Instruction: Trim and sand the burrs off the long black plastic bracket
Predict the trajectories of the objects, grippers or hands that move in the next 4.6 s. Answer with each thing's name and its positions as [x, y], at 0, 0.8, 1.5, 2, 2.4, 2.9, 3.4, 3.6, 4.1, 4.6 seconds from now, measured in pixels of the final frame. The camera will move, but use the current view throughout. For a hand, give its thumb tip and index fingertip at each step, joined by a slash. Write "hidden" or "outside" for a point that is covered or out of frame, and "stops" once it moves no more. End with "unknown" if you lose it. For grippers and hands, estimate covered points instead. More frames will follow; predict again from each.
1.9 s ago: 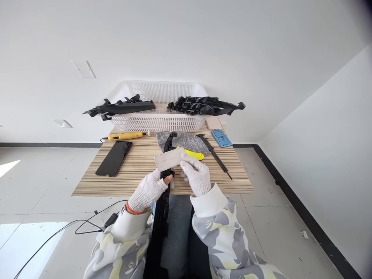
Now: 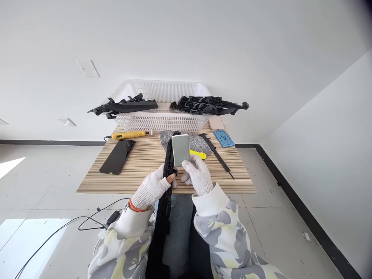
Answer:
rectangular sanding block: [181, 150] [174, 153] [188, 160] [183, 159] [174, 161] [172, 162] [173, 161] [171, 165] [182, 157] [175, 175]
left hand: [173, 174]/[173, 172] [174, 174]/[173, 173] [174, 174]/[172, 175] [174, 174]/[174, 168] [173, 174]/[171, 176] [173, 174]/[170, 178] [173, 174]/[168, 180] [175, 184]/[172, 182] unknown
right hand: [180, 162]/[181, 160] [174, 164]/[176, 165] [191, 158]/[193, 147] [188, 157]/[197, 151] [185, 158]/[192, 160] [184, 157]/[190, 160] [182, 160]/[188, 163] [181, 164]/[178, 160] [181, 164]/[182, 156] [177, 175]/[180, 167]

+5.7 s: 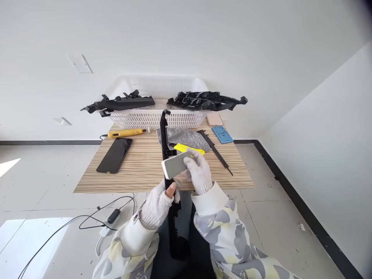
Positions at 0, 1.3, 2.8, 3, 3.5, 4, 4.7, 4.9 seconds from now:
long black plastic bracket: [169, 181] [168, 163] [165, 164] [164, 164] [167, 164] [170, 164] stops
rectangular sanding block: [177, 164] [183, 151] [181, 151] [180, 152] [177, 152] [179, 152] [181, 153] [184, 151]
left hand: [174, 181]/[176, 196] [172, 166]/[176, 173] [171, 163]/[173, 169] [171, 163]/[173, 169] [171, 164]/[171, 173] [173, 166]/[172, 177] [175, 166]/[176, 176] [175, 166]/[177, 176]
right hand: [183, 159]/[183, 151] [188, 148]/[186, 148] [185, 149]/[187, 150] [187, 150]/[186, 152] [186, 153]/[186, 156] unknown

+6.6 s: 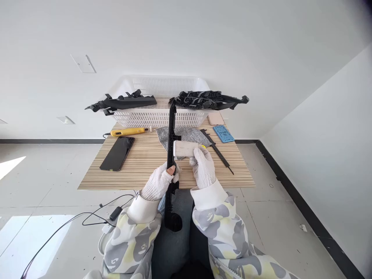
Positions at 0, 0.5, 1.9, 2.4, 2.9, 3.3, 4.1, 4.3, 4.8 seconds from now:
right hand: [193, 148]/[195, 148] [189, 150]/[189, 149] [188, 151]/[190, 151] [188, 155]/[192, 152] unknown

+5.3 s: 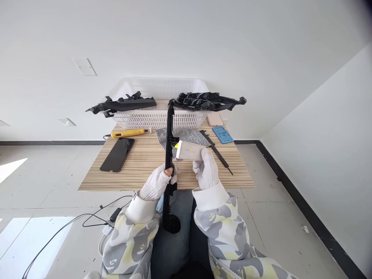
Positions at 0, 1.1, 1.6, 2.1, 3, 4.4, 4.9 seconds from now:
rectangular sanding block: [190, 151] [184, 153] [181, 152] [180, 154] [181, 158] [185, 151] [189, 149]
right hand: [201, 147]/[198, 152] [190, 150]/[192, 150] [186, 153]/[189, 151] [186, 153]/[189, 151] [191, 156]/[192, 158] [189, 156]/[198, 153] [194, 154]/[203, 153]

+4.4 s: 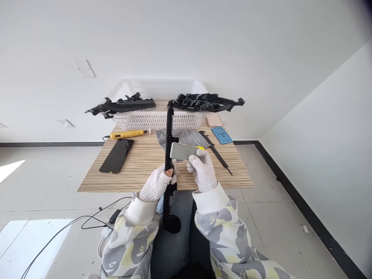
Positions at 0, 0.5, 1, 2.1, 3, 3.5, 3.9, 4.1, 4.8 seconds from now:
long black plastic bracket: [169, 164] [168, 164] [166, 165] [171, 166] [164, 162] [165, 161] [168, 158] [168, 158] [165, 156]
rectangular sanding block: [184, 152] [188, 150] [179, 157] [178, 154] [175, 157] [175, 158] [178, 158] [176, 161] [181, 161]
left hand: [173, 167]/[176, 174] [172, 167]/[175, 174] [173, 167]/[173, 177] [175, 171]/[177, 174] [172, 165]/[174, 166] [171, 167]/[172, 168] [173, 171]/[175, 166] [173, 171]/[174, 165] [173, 168]/[176, 160]
right hand: [188, 157]/[197, 154] [193, 154]/[202, 153] [188, 159]/[192, 154] [184, 157]/[186, 152] [180, 162]/[184, 153] [180, 160]/[179, 160] [182, 159]/[182, 163] [182, 159]/[185, 163] [184, 159]/[188, 152]

